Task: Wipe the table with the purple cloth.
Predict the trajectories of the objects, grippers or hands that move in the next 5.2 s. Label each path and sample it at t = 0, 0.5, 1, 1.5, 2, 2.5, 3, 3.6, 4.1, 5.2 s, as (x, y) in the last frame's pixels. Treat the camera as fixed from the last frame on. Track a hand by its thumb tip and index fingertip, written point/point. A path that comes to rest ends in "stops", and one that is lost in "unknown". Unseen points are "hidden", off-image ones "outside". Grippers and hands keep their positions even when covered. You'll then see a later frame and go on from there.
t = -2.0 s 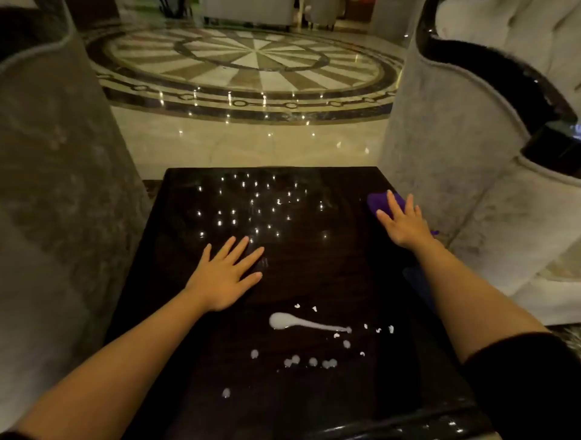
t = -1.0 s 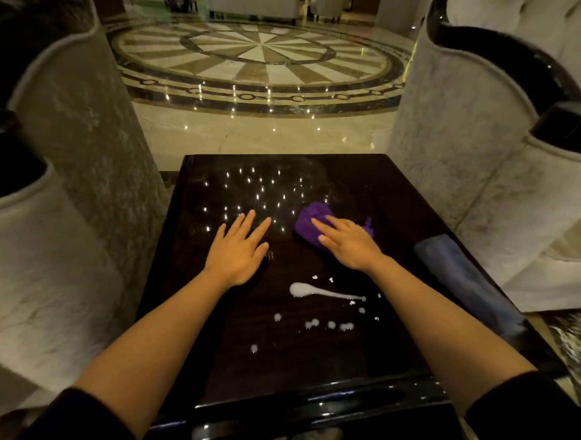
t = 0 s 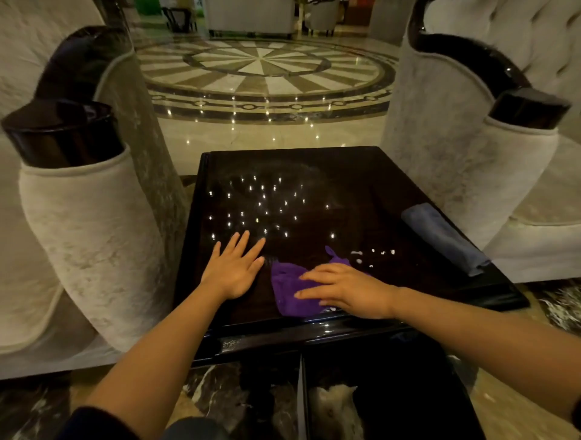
purple cloth: (304, 288) (410, 327) (403, 236) (372, 234) (358, 293) (383, 344) (402, 346) (387, 290) (379, 319) (413, 170)
left hand: (261, 256)/(260, 235) (260, 255)/(259, 234) (260, 255)/(259, 234) (260, 256)/(259, 235) (261, 257)/(260, 235) (260, 255)/(259, 233) (261, 256)/(260, 234) (260, 250)/(259, 230) (271, 247)/(272, 228) (280, 212)/(279, 196)
right hand: (317, 299)/(293, 289) (420, 334)/(398, 330) (403, 236)/(402, 223) (366, 233)/(363, 219) (350, 290)/(334, 269) (377, 365)/(366, 327) (388, 347)/(386, 304) (371, 282)/(374, 252) (369, 321)/(357, 294) (404, 181)/(399, 164)

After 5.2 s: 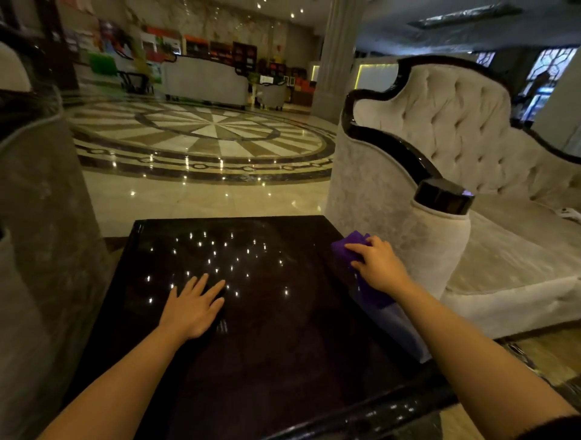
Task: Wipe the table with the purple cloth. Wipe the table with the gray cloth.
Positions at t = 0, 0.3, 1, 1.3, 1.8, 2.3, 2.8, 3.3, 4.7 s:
purple cloth: (360, 261) (344, 243) (338, 248) (344, 265) stops
gray cloth: (397, 325) (397, 325) (397, 325) (397, 325) (385, 312) (326, 264) (286, 277) (263, 343) (333, 301)
left hand: (221, 295)/(221, 275) (218, 291)/(217, 271) (218, 293)/(217, 271) (218, 292)/(217, 271) (217, 291)/(216, 273) (196, 313)/(195, 290) (195, 321)/(195, 297) stops
right hand: (351, 260)/(345, 242) (338, 243)/(335, 229) (326, 256)/(329, 240) (350, 276)/(353, 254) (363, 310)/(367, 286) (320, 256)/(314, 239) (271, 278)/(276, 260) (239, 357)/(227, 331) (311, 300)/(315, 280)

